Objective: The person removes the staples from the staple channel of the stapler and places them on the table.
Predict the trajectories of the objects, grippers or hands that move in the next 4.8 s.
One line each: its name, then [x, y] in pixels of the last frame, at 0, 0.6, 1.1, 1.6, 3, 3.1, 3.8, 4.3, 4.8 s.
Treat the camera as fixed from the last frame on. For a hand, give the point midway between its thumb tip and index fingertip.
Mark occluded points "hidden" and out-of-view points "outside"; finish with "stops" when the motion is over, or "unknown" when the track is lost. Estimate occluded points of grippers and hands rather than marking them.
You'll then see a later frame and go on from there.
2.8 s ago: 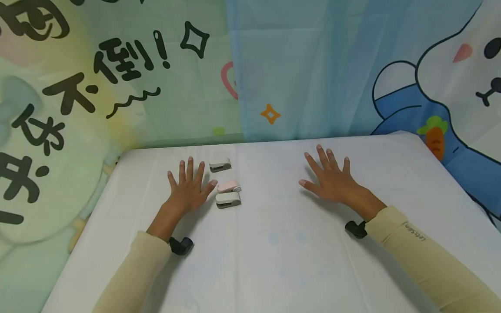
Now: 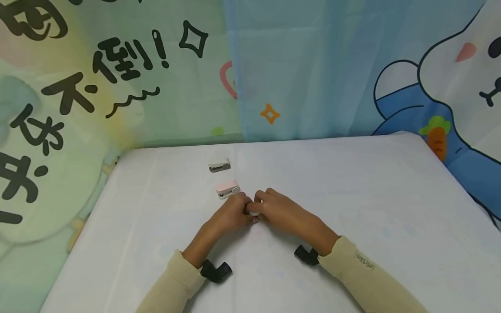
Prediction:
white and grey mini stapler: [254, 211] [262, 210] [267, 210] [267, 210] [259, 213] [259, 213] [268, 214] stops
small strip of staples: hidden hidden hidden hidden hidden hidden [271, 183] [275, 162] [272, 167]
right hand: [265, 214] [272, 205] [287, 205] [287, 205] [274, 211] [273, 211] [285, 185] [288, 161] [286, 167]

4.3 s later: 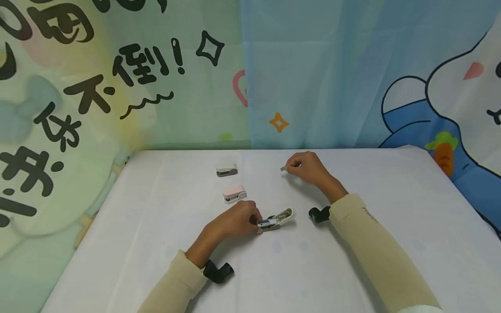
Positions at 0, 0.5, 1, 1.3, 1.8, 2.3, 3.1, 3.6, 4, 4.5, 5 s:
white and grey mini stapler: [273, 221] [269, 219] [272, 219] [272, 220] [273, 218] [285, 210] [312, 183] [329, 182] [339, 181] [337, 182] [332, 182]
left hand: [270, 226] [270, 225] [270, 225] [270, 224] [271, 224] [282, 212] [307, 186] [321, 185] [332, 185] [330, 181] [311, 174]
right hand: [295, 168] [293, 174] [305, 173] [301, 180] [296, 210] [308, 202] [334, 177] [348, 175] [361, 175] [358, 170] [324, 165]

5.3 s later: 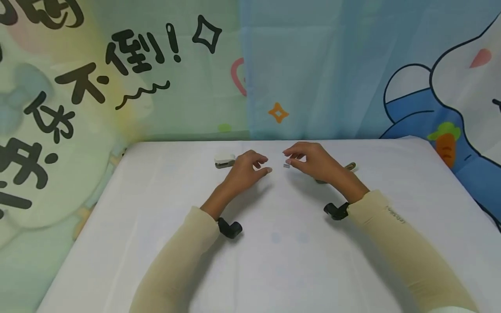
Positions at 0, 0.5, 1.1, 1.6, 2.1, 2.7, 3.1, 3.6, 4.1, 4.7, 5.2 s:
pink mini stapler: [234, 186] [234, 186] [228, 184] [243, 183] [248, 186] [260, 188] [266, 183] [272, 182] [270, 183] [265, 182] [263, 184]
left hand: [279, 165] [244, 175] [238, 183] [250, 182] [256, 188] [262, 190] [266, 186] [270, 185] stops
right hand: [294, 158] [248, 173] [237, 182] [249, 179] [255, 185] [272, 178] [283, 172] [296, 177] [282, 175] [278, 183] [275, 184]

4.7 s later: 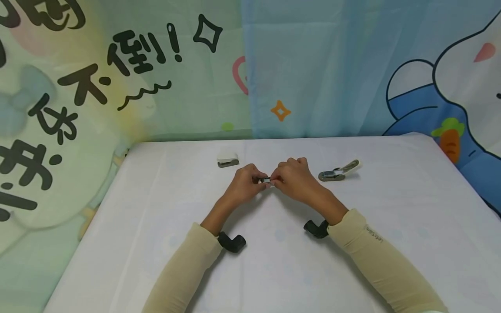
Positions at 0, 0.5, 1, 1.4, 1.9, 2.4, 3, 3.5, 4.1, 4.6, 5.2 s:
pink mini stapler: [268, 181] [266, 183] [271, 184] [272, 182] [261, 180] [258, 180] [266, 180] [295, 185] [322, 192] [340, 196] [350, 197]
small strip of staples: hidden hidden [275, 168] [287, 163] [287, 173] [293, 170] stops
left hand: [277, 180] [275, 182] [274, 185] [269, 184] [259, 183] [256, 183] [263, 184] [287, 186] [312, 194] [329, 200] [341, 201]
right hand: [280, 182] [278, 183] [288, 170] [300, 166] [300, 172] [305, 171] [305, 164] [314, 177] [340, 182] [356, 181] [369, 180]

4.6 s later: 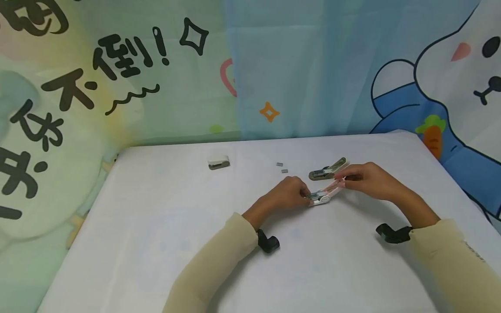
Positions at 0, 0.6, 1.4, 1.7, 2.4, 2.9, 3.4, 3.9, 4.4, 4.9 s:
white and grey mini stapler: [218, 163] [218, 163] [218, 163] [218, 163] [213, 164] [216, 165] [223, 174] [246, 188] [262, 197] [267, 196]
left hand: [318, 198] [330, 198] [272, 156] [239, 156] [225, 166] [228, 169] [232, 179] [253, 192] [269, 200] [270, 201]
right hand: [344, 179] [356, 178] [285, 154] [256, 151] [226, 158] [225, 164] [232, 172] [252, 185] [264, 197] [273, 189]

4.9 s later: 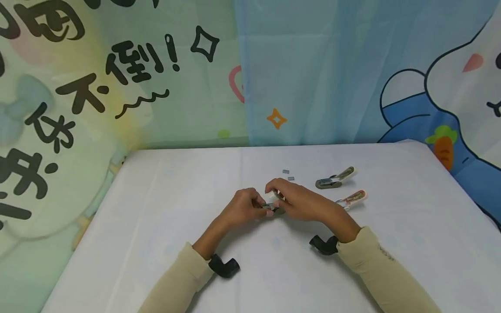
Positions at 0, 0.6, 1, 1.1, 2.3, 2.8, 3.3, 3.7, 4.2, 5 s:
white and grey mini stapler: [273, 203] [275, 194] [274, 195] [274, 194] [265, 195] [266, 195] [267, 194] [272, 192] [257, 180] [250, 177]
left hand: [276, 208] [274, 198] [273, 199] [272, 198] [273, 196] [273, 196] [274, 197] [272, 196] [257, 187] [251, 183]
right hand: [279, 196] [294, 189] [294, 188] [293, 189] [278, 194] [278, 196] [279, 193] [286, 185] [295, 183] [291, 184]

